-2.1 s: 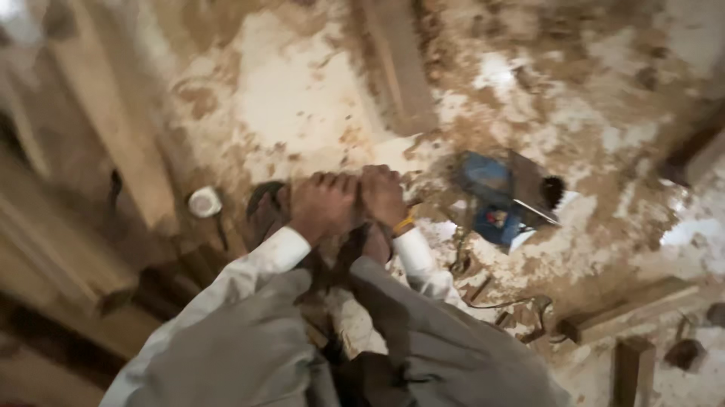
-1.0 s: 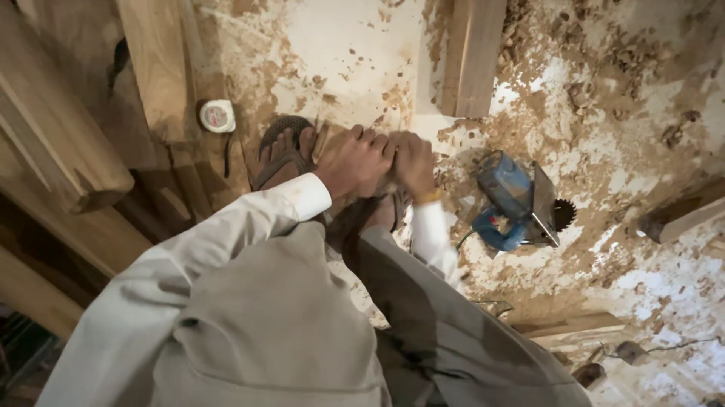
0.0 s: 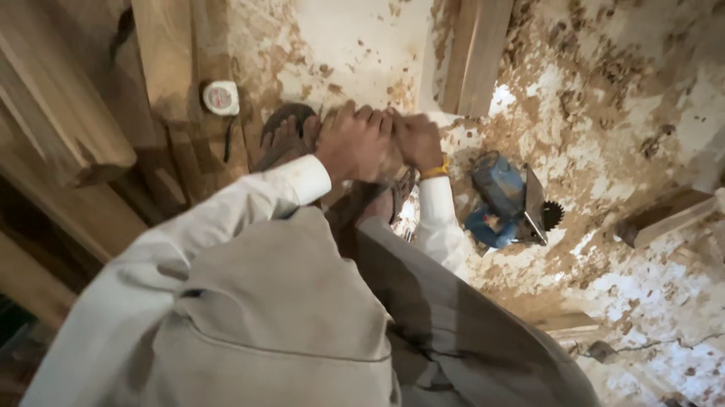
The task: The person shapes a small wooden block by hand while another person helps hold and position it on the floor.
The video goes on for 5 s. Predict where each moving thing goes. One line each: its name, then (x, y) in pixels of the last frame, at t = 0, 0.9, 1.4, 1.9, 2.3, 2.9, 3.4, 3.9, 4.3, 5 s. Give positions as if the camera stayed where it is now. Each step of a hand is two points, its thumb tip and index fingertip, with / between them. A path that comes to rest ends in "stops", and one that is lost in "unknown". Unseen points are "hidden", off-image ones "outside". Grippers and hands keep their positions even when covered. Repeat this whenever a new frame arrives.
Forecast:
small light wooden block with rounded corners: (367, 147) (364, 151) (358, 147) (356, 151) (361, 155) (356, 154) (358, 162) (360, 165) (357, 157) (356, 154)
left hand: (379, 158)/(380, 121) (372, 157)/(373, 138) (373, 155)/(376, 132) (368, 159)/(368, 139) (370, 161)/(372, 139) (370, 162)/(373, 141) (364, 167)/(369, 137) (371, 200)/(390, 182) (350, 188)/(387, 159) (348, 195)/(382, 130)
right hand: (396, 126)/(394, 112) (390, 139)/(391, 135) (393, 137)/(390, 134) (383, 146)/(386, 132) (387, 140)/(384, 134) (391, 146)/(386, 140) (392, 198)/(404, 177) (425, 229)/(411, 203) (411, 228)/(408, 200) (408, 212)/(402, 194)

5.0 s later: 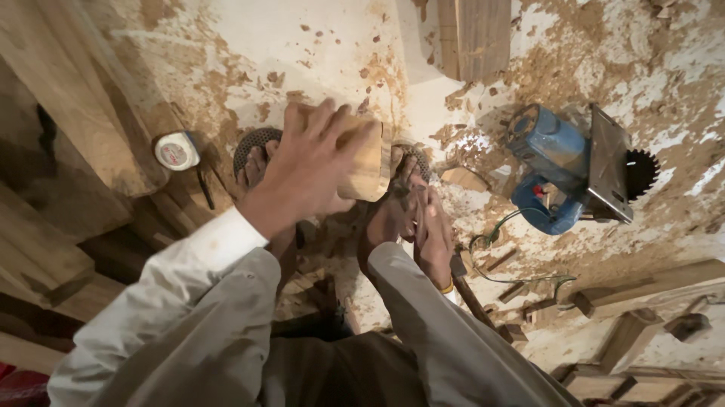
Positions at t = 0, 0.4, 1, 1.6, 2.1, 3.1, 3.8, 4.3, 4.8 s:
small light wooden block with rounded corners: (344, 156) (346, 120) (352, 125) (346, 112) (348, 121) (349, 116) (349, 116) (342, 112) (343, 111)
left hand: (347, 204)/(369, 119) (356, 154)/(384, 83) (350, 162)/(358, 76) (348, 145)/(358, 62) (347, 154)/(356, 71) (349, 158)/(358, 68) (350, 154)/(362, 69) (344, 151)/(354, 64) (344, 143)/(354, 68)
right hand: (426, 206)/(419, 180) (413, 197)/(423, 171) (400, 93)/(404, 78) (389, 129)/(402, 114) (393, 107)/(397, 92) (389, 127)/(393, 109) (393, 91)/(400, 77) (389, 126)/(391, 115) (392, 126)/(396, 112)

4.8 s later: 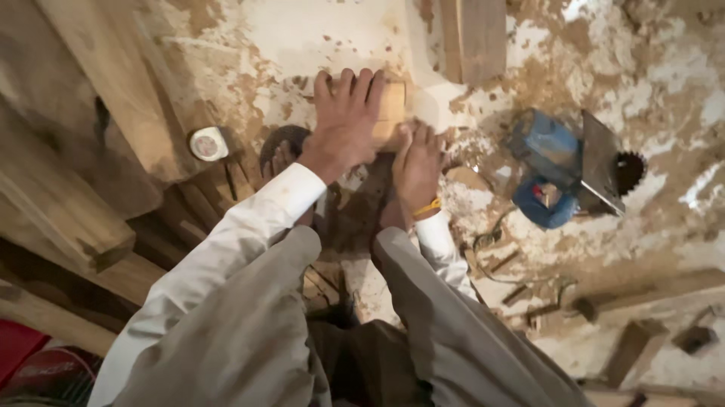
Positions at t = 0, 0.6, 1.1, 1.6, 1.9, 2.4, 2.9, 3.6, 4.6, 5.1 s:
left hand: (364, 142)/(376, 74) (367, 139)/(383, 70) (371, 156)/(379, 71) stops
right hand: (408, 127)/(411, 115) (414, 88)/(415, 76) (411, 110)/(422, 89) (408, 128)/(422, 102) (407, 114)/(421, 89) (405, 127)/(423, 100) (408, 111)/(419, 87) (410, 122)/(419, 102) (408, 86)/(416, 69) (412, 107)/(425, 85)

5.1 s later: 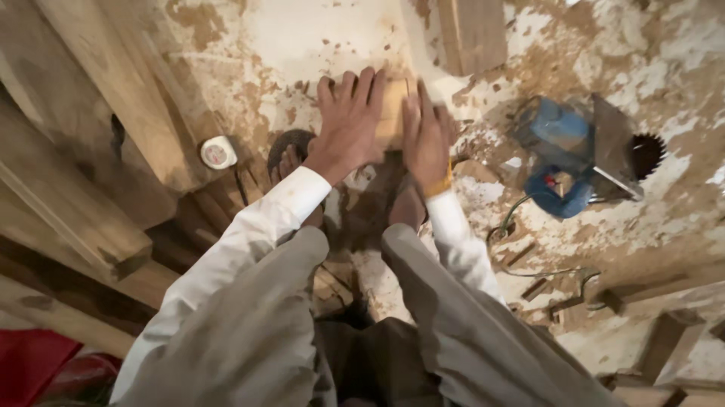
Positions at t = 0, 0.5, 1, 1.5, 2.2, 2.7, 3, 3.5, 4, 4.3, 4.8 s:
small light wooden block with rounded corners: (369, 113) (370, 117) (370, 117) (373, 127) (372, 139) (376, 143) (374, 136) (374, 130) (370, 130) stops
left hand: (376, 155)/(376, 74) (379, 160)/(380, 73) (379, 163)/(379, 75) (383, 160)/(379, 87) (388, 169)/(401, 102) (391, 170)/(378, 88) (375, 162)/(384, 96) (377, 142)/(382, 99) (371, 134)/(379, 97) stops
right hand: (412, 107)/(424, 85) (413, 129)/(420, 111) (414, 116)/(417, 98) (425, 169)/(424, 161) (436, 184)/(437, 175) (414, 123)/(419, 105) (408, 149)/(415, 129) (403, 136)/(413, 115) (405, 115)/(411, 104) (404, 112)/(409, 89) (403, 105)/(405, 90)

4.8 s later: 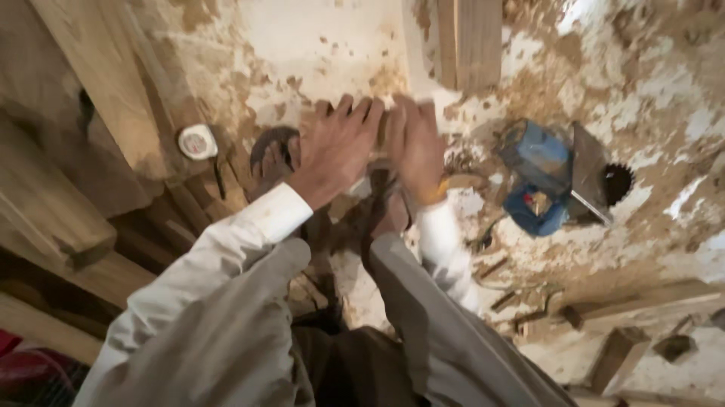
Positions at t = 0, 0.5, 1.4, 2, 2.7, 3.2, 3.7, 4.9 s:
small light wooden block with rounded corners: (356, 138) (354, 133) (341, 147) (363, 153) (380, 151) (375, 151) (372, 151) (358, 139)
left hand: (362, 143)/(375, 101) (370, 152)/(374, 102) (368, 167)/(385, 159) (381, 179)/(385, 114) (362, 185)/(353, 115) (350, 186)/(346, 106) (304, 101)/(303, 81) (387, 163)/(404, 102)
right hand: (395, 114)/(398, 98) (389, 99)/(390, 80) (408, 192)/(424, 180) (390, 192)/(425, 155) (402, 176)/(420, 148) (392, 182)/(410, 165) (396, 180)/(413, 161) (411, 179)/(413, 167)

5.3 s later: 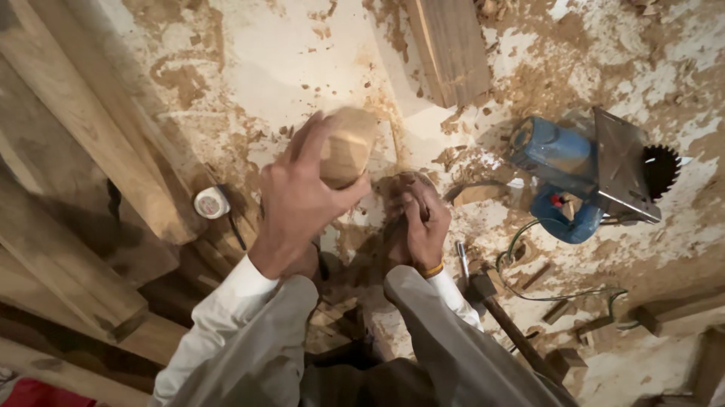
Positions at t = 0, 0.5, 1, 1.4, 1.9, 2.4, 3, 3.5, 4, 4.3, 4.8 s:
small light wooden block with rounded corners: (340, 149) (353, 175) (362, 167) (374, 167) (372, 162) (381, 166) (382, 160) (380, 159) (369, 165) (349, 177) (350, 169)
left hand: (364, 170)/(338, 115) (347, 136)/(348, 138) (349, 129)/(349, 137) (356, 136)/(358, 138) (352, 126)/(355, 135) (353, 133)/(358, 134) (358, 129)/(338, 91) (358, 129)/(335, 88) (353, 125)/(335, 83) (347, 153)/(330, 111) (375, 139)/(374, 126)
right hand: (409, 193)/(410, 176) (396, 176)/(404, 136) (366, 187)/(385, 132) (371, 184)/(386, 123) (385, 171)/(379, 119) (416, 176)/(381, 125) (422, 177)/(390, 125) (376, 158)/(381, 115) (380, 171)/(379, 131) (364, 179)/(363, 139) (416, 232)/(422, 202)

